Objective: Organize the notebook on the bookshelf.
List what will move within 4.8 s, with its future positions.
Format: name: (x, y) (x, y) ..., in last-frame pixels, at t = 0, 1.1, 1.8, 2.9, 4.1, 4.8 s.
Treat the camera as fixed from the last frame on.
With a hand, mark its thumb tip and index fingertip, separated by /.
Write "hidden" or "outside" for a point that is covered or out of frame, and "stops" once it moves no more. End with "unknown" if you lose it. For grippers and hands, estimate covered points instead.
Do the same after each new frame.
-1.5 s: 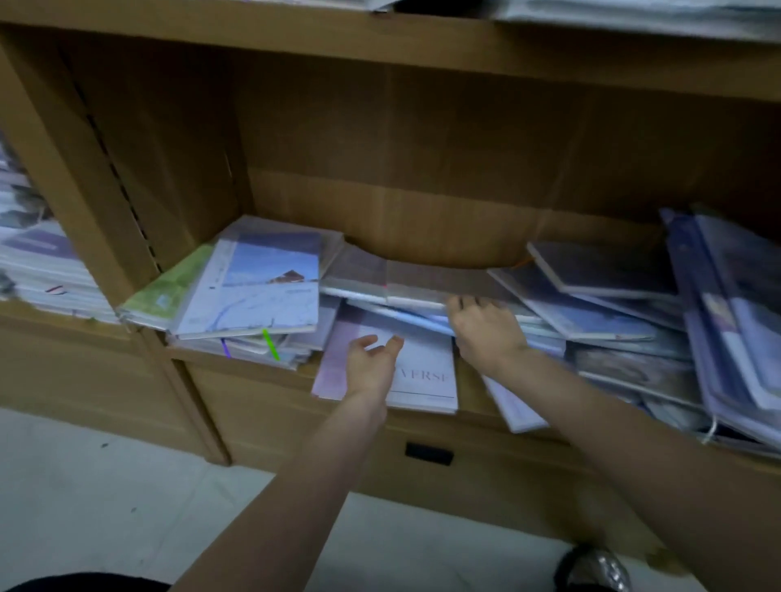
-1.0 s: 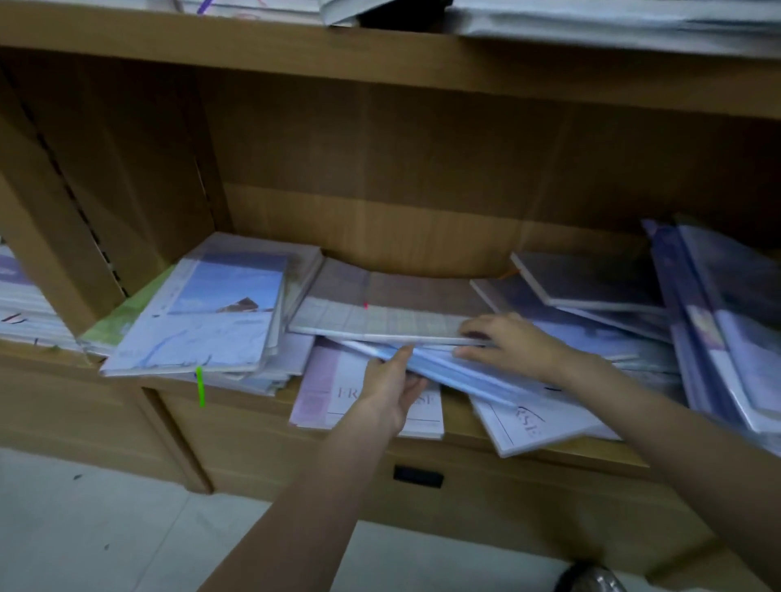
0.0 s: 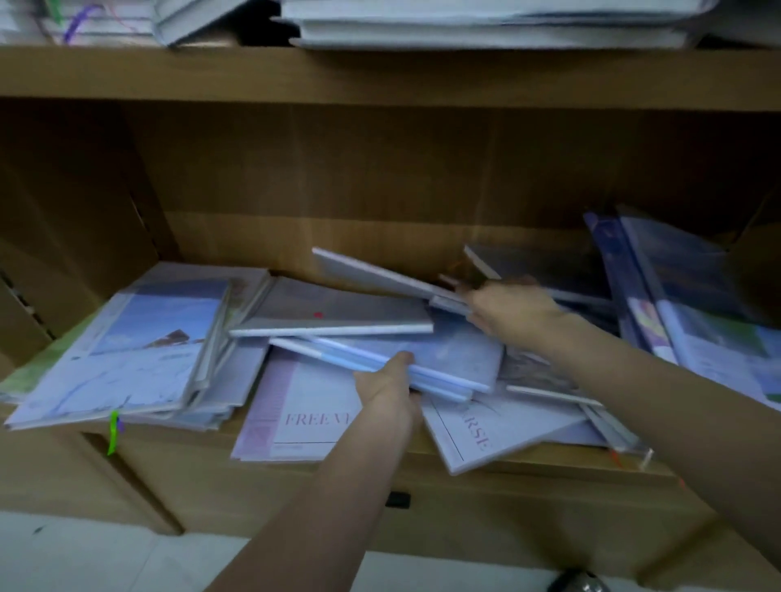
pair of pale blue watercolor notebooks: (421, 356) (316, 476) (340, 355) (331, 338) (325, 360) (325, 360)
pair of plaid Happy Smile notebooks: (372, 299) (439, 333) stops
bundle of blue landscape-cover notebooks: (683, 305) (683, 305) (683, 305) (704, 344) (705, 324) (333, 313)
left hand: (416, 350)/(388, 355) (257, 463)/(285, 438) (295, 357)/(292, 354) (353, 380)/(348, 336) (770, 353)/(731, 353) (306, 329)/(300, 358)
right hand: (466, 302)/(451, 282) (400, 469)/(396, 460) (402, 357)/(401, 334) (615, 414)/(687, 320) (743, 449)/(765, 342) (381, 400)/(365, 308)

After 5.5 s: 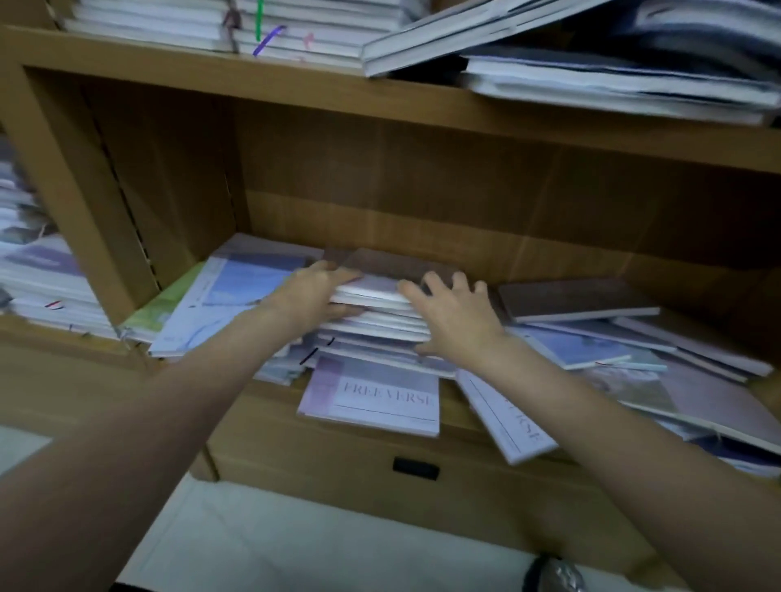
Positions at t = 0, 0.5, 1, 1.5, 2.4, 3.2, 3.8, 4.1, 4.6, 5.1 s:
pair of pale blue watercolor notebooks: (372, 330) (392, 351) (422, 253) (413, 246) (392, 348) (365, 397) stops
pair of plaid Happy Smile notebooks: (384, 353) (384, 353) (384, 353) (419, 308) (477, 382) (563, 504) (430, 355) (418, 364) (393, 385) (399, 306)
bundle of blue landscape-cover notebooks: (378, 287) (386, 296) (413, 199) (404, 195) (398, 301) (418, 289) stops
left hand: (364, 307)/(362, 266) (349, 357)/(366, 295) (378, 242)/(387, 175) (372, 227)/(375, 163) (333, 359)/(354, 286) (456, 471)/(462, 479) (336, 292)/(373, 309) (436, 387)/(418, 388) (352, 398)/(324, 369) (360, 296)/(334, 254)
right hand: (412, 344)/(401, 277) (429, 394)/(424, 307) (469, 276)/(483, 233) (431, 328)/(423, 316) (534, 381)/(522, 371) (674, 457)/(638, 441) (403, 391)/(395, 347) (497, 371)/(510, 341) (430, 397)/(436, 377) (442, 312)/(454, 310)

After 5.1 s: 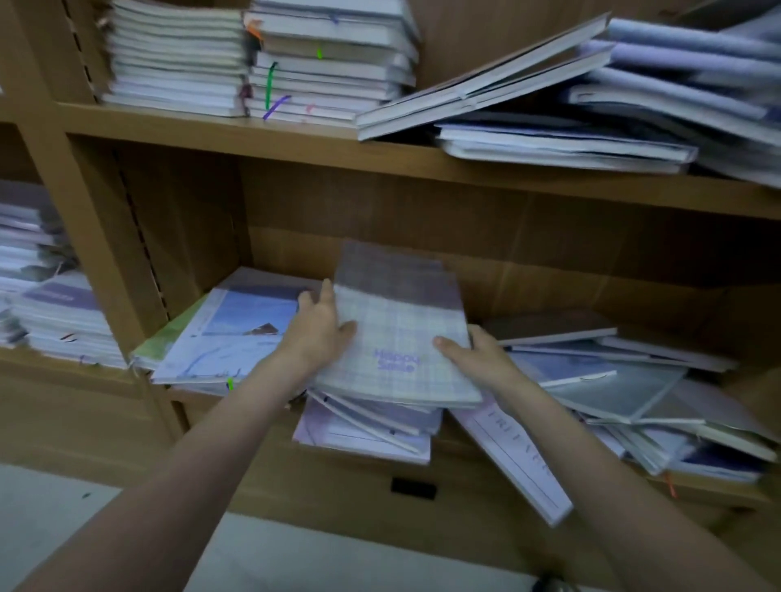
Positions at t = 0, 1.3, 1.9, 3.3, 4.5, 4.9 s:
pair of plaid Happy Smile notebooks: (393, 330) (481, 332) stops
small blue-and-white notebook: (561, 369) (561, 369) (561, 369) (592, 334) (369, 323) (369, 323)
small beige picture-cover notebook: (584, 422) (584, 422) (584, 422) (584, 422) (519, 457) (505, 348)
mint green plaid notebook: (622, 391) (622, 391) (659, 394) (678, 346) (649, 376) (695, 341)
left hand: (357, 321)/(332, 284) (478, 448)/(502, 403) (483, 484)/(477, 450) (504, 358)/(528, 358) (476, 504)/(507, 440) (443, 358)/(478, 335)
right hand: (432, 334)/(443, 332) (575, 404)/(548, 360) (716, 445)/(660, 407) (749, 316)/(737, 310) (705, 363)/(697, 330) (765, 345)/(770, 314)

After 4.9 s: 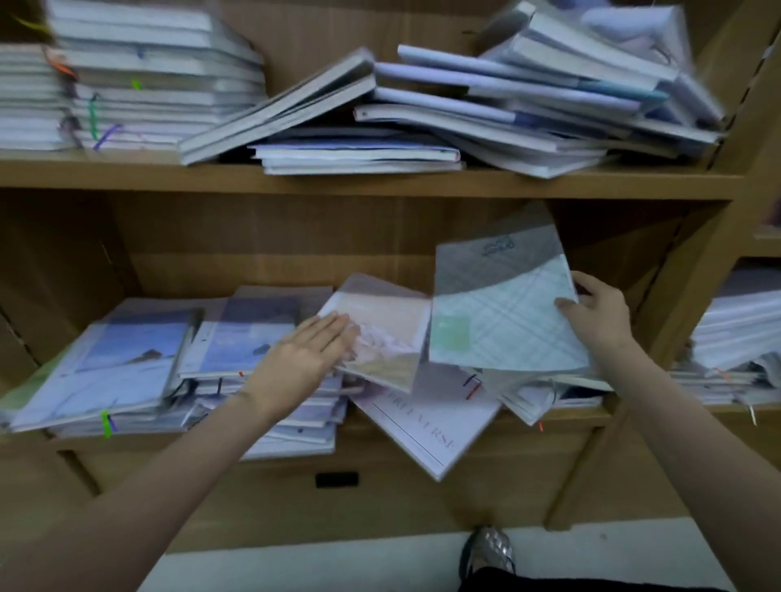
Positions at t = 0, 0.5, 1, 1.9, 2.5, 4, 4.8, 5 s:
small blue-and-white notebook: (238, 336) (238, 336) (270, 334) outside outside hidden hidden outside
small beige picture-cover notebook: (376, 332) (269, 338) (305, 348) (109, 255) outside hidden hidden outside
mint green plaid notebook: (503, 299) (402, 347) (390, 373) (390, 373) hidden (420, 364) (316, 353) (318, 355)
left hand: (315, 350)/(347, 324) (242, 354)/(218, 348) (283, 369)/(256, 345) (83, 337)/(66, 268) outside (303, 421)/(320, 389) (255, 343)/(246, 336) (322, 372)/(308, 368)
right hand: (561, 293)/(565, 268) (392, 341)/(404, 329) (332, 362)/(334, 344) (184, 294)/(129, 129) outside (432, 390)/(439, 379) (328, 369)/(326, 362) (334, 390)/(329, 353)

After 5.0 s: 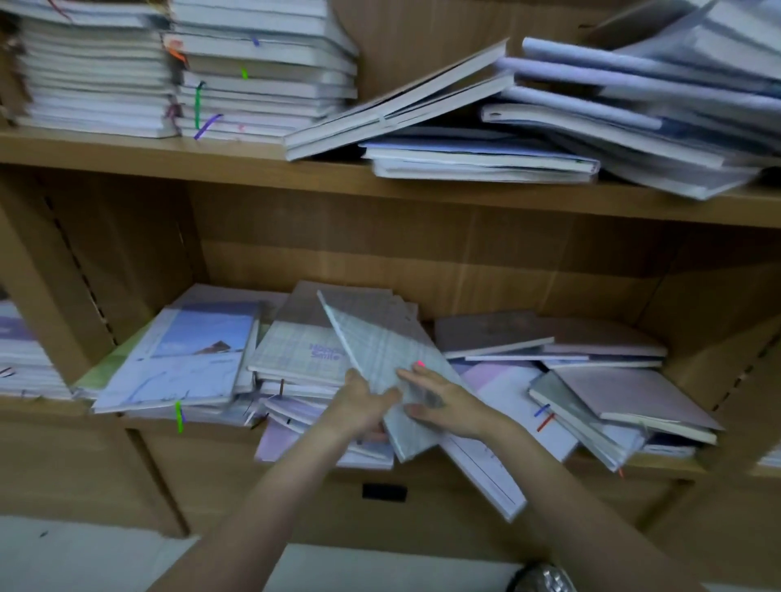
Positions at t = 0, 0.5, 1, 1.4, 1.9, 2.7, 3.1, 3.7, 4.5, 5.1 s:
mint green plaid notebook: (384, 366) (322, 338) (308, 336) stops
pair of small gray-green notebooks: (589, 424) (589, 424) (589, 424) (613, 417) (618, 371) (546, 431) (470, 384) (339, 375) outside (295, 4)
pink notebook: (637, 398) (637, 398) (637, 398) (628, 399) (662, 370) (560, 394) (596, 351) (515, 375) (512, 357) (512, 357)
white and lilac Free Verse notebook: (506, 427) (506, 427) (506, 427) (517, 432) (525, 431) (508, 454) stops
left hand: (391, 386)/(375, 379) (261, 330)/(251, 314) (407, 432)/(428, 404) (454, 451)/(479, 417) (459, 453)/(485, 414) (490, 389)/(494, 393) (418, 342)/(420, 341) (280, 369)/(290, 367) outside (197, 84)/(182, 39)
right hand: (402, 407)/(396, 365) (396, 382)/(392, 364) (567, 432)/(569, 388) (612, 507)/(617, 415) (615, 376)/(606, 352) (601, 455)/(539, 382) (649, 317)/(613, 305) (475, 412)/(480, 381) outside outside

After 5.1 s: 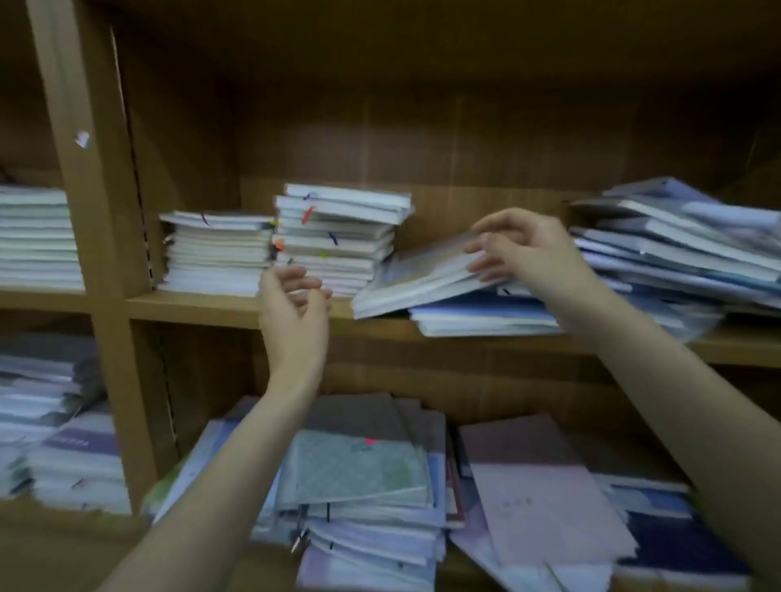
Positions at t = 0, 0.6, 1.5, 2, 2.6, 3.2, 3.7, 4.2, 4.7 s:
pink notebook: (543, 491) (545, 499) (600, 541) (579, 522) (578, 438) (517, 508) (514, 461) (477, 414) (481, 421)
white and lilac Free Verse notebook: (537, 574) (537, 574) outside (549, 577) (539, 483) (522, 581) (526, 488) (481, 416) (485, 426)
small gray-purple notebook: (587, 481) (587, 481) (587, 481) (587, 481) (587, 481) (587, 481) (558, 467) (538, 457) (612, 448)
left hand: (307, 286)/(306, 267) (443, 501)/(446, 481) outside/(497, 538) outside/(508, 545) (474, 486)/(481, 432) outside/(443, 537) (489, 544)/(485, 490) (451, 447)/(443, 440) (450, 454)/(446, 442)
right hand: (480, 236)/(471, 233) (595, 535)/(614, 531) outside (588, 555)/(598, 558) (616, 438)/(606, 434) (579, 551)/(557, 519) (587, 459)/(567, 455) (552, 463)/(559, 468) (657, 462)/(652, 459)

